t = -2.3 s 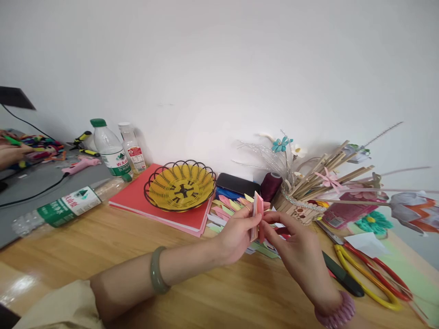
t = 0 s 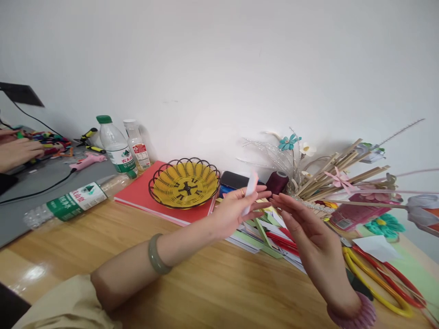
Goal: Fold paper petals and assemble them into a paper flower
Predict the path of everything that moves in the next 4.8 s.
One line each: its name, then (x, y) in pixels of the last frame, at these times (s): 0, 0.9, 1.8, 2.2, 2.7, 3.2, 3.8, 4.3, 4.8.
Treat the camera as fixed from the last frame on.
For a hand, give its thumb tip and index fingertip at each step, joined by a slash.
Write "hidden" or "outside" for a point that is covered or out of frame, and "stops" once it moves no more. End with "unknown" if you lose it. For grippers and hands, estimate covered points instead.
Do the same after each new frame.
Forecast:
stack of pink, white and red paper petals: (250, 193) (232, 171) (236, 178) (235, 176) (235, 176) (234, 175) stops
green folded paper petal: hidden hidden (268, 234) (265, 254) stops
red folded paper petal: hidden hidden hidden hidden hidden hidden hidden (254, 216) (244, 210)
left hand: (260, 194)/(267, 189) (240, 169)/(247, 163) (245, 177)/(253, 172) (243, 176)/(250, 172) (242, 175)/(250, 171) (241, 173)/(249, 169) (241, 171)/(248, 168) stops
right hand: (283, 214)/(276, 197) (247, 215)/(238, 210) (265, 193)/(262, 199) (245, 208)/(245, 210) (237, 216)/(234, 223) (264, 191)/(259, 196) (240, 218)/(237, 223) (264, 191)/(262, 197) (251, 216)/(252, 221)

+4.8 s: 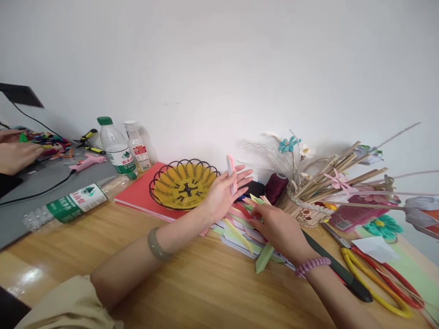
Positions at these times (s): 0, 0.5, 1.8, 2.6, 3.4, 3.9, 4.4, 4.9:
stack of pink, white and red paper petals: (232, 175) (234, 177) (249, 193) (260, 200) (266, 205) (270, 203) (268, 204) (271, 200)
red folded paper petal: (244, 211) (264, 189) (252, 188) hidden hidden hidden hidden hidden
left hand: (238, 171)/(245, 167) (239, 174)/(246, 168) (257, 192)/(264, 187) (272, 203)/(273, 213) (283, 213)/(271, 219) (285, 213)/(275, 221) (274, 205)/(277, 221) (267, 206)/(266, 219)
right hand: (251, 217)/(252, 222) (275, 189)/(274, 195) (255, 201)/(244, 198) (272, 196)/(262, 182) (273, 199)/(272, 193) (275, 202)/(271, 190) (276, 198)/(272, 196) (276, 198)/(270, 200)

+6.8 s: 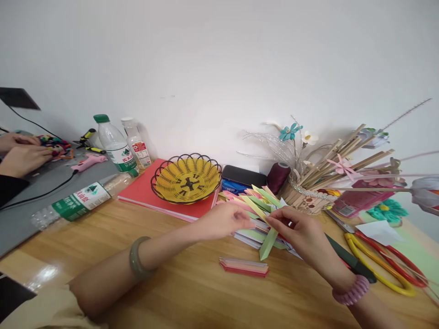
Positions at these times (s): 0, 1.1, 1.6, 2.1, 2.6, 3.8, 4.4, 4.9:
stack of white and peach paper petals: hidden (269, 208) (268, 205) (269, 206) (247, 174) (234, 160) (243, 171) (240, 167)
green folded paper petal: hidden hidden hidden hidden hidden (254, 187) (270, 187) hidden
left hand: (255, 228)/(250, 232) (245, 196)/(238, 169) (273, 213)/(274, 215) (277, 207)/(276, 215) (249, 174)/(258, 175) (235, 160)/(246, 159) (244, 172)/(254, 170) (240, 167)/(250, 165)
right hand: (266, 216)/(268, 225) (271, 199)/(269, 203) (272, 196)/(270, 198) (274, 197)/(273, 198) (271, 199)/(268, 200) (258, 190)/(260, 196) (270, 189)/(271, 190) (249, 208)/(249, 213)

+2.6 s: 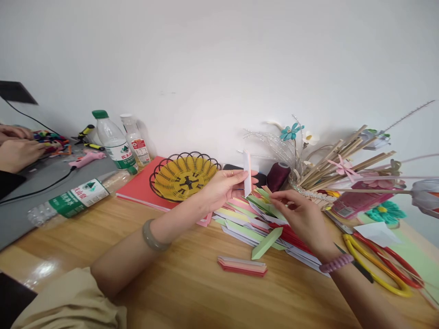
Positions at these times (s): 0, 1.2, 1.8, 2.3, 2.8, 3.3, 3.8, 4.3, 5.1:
stack of white and peach paper petals: (247, 174) (235, 159) (244, 170) (240, 166) (236, 159) (254, 179) (257, 183) (248, 182) (258, 191)
green folded paper petal: hidden (254, 186) (270, 187) hidden hidden hidden hidden hidden hidden
left hand: (249, 173)/(259, 175) (236, 159)/(247, 158) (244, 171)/(254, 170) (240, 166)/(251, 164) (236, 161)/(246, 157) (257, 181)/(264, 183) (261, 182)/(270, 182) (254, 182)/(260, 183) (264, 190)/(271, 194)
right hand: (271, 199)/(268, 200) (258, 189)/(259, 196) (270, 189)/(271, 190) (249, 207)/(248, 212) (264, 188)/(264, 195) (266, 189)/(263, 186) (262, 192)/(254, 191) (279, 200)/(273, 200) (305, 209)/(305, 216)

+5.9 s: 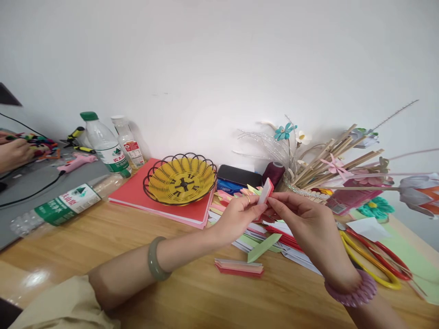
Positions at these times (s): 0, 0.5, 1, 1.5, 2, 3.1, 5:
stack of pink, white and red paper petals: (239, 268) (239, 268) (239, 268) (239, 268) (239, 268) (254, 271) (269, 303)
stack of white and peach paper petals: (264, 196) (270, 197) (274, 204) (270, 211) (259, 299) (252, 318) (262, 319)
left hand: (274, 204)/(277, 210) (279, 205)/(277, 218) (282, 214)/(282, 229) (267, 212)/(258, 228) (245, 267)/(241, 258) (256, 275)/(245, 267) (260, 308)/(255, 299)
right hand: (267, 198)/(263, 200) (285, 188)/(280, 187) (285, 191)/(272, 187) (276, 214)/(267, 209) (277, 291)/(276, 310) (269, 281)/(252, 271) outside

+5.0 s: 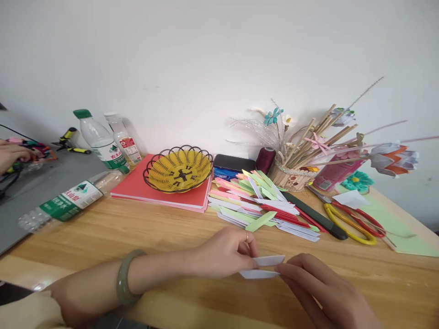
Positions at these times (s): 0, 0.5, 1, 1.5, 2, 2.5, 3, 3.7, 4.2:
stack of pink, white and red paper petals: (266, 261) (268, 252) (268, 246) (267, 248) (259, 251) (242, 252) (202, 218) stops
stack of white and peach paper petals: (261, 274) (277, 259) (268, 250) (267, 250) (259, 252) (242, 253) (202, 219) stops
white folded paper petal: (278, 206) (278, 206) (278, 206) (278, 206) (278, 206) (278, 206) (278, 206) (275, 207) (265, 194)
left hand: (259, 267)/(254, 261) (263, 254)/(261, 259) (264, 246)/(260, 251) (265, 256)/(270, 267) (245, 251)/(240, 254) (226, 251)/(234, 247) (199, 218)/(204, 213) (227, 201)/(231, 201) (257, 206)/(255, 205)
right hand: (288, 282)/(273, 280) (279, 255)/(282, 240) (283, 267)/(282, 249) (279, 252)/(273, 231) (273, 262)/(261, 255) (255, 249)/(251, 260) (280, 203)/(275, 199) (277, 199)/(275, 197) (266, 193)/(262, 188)

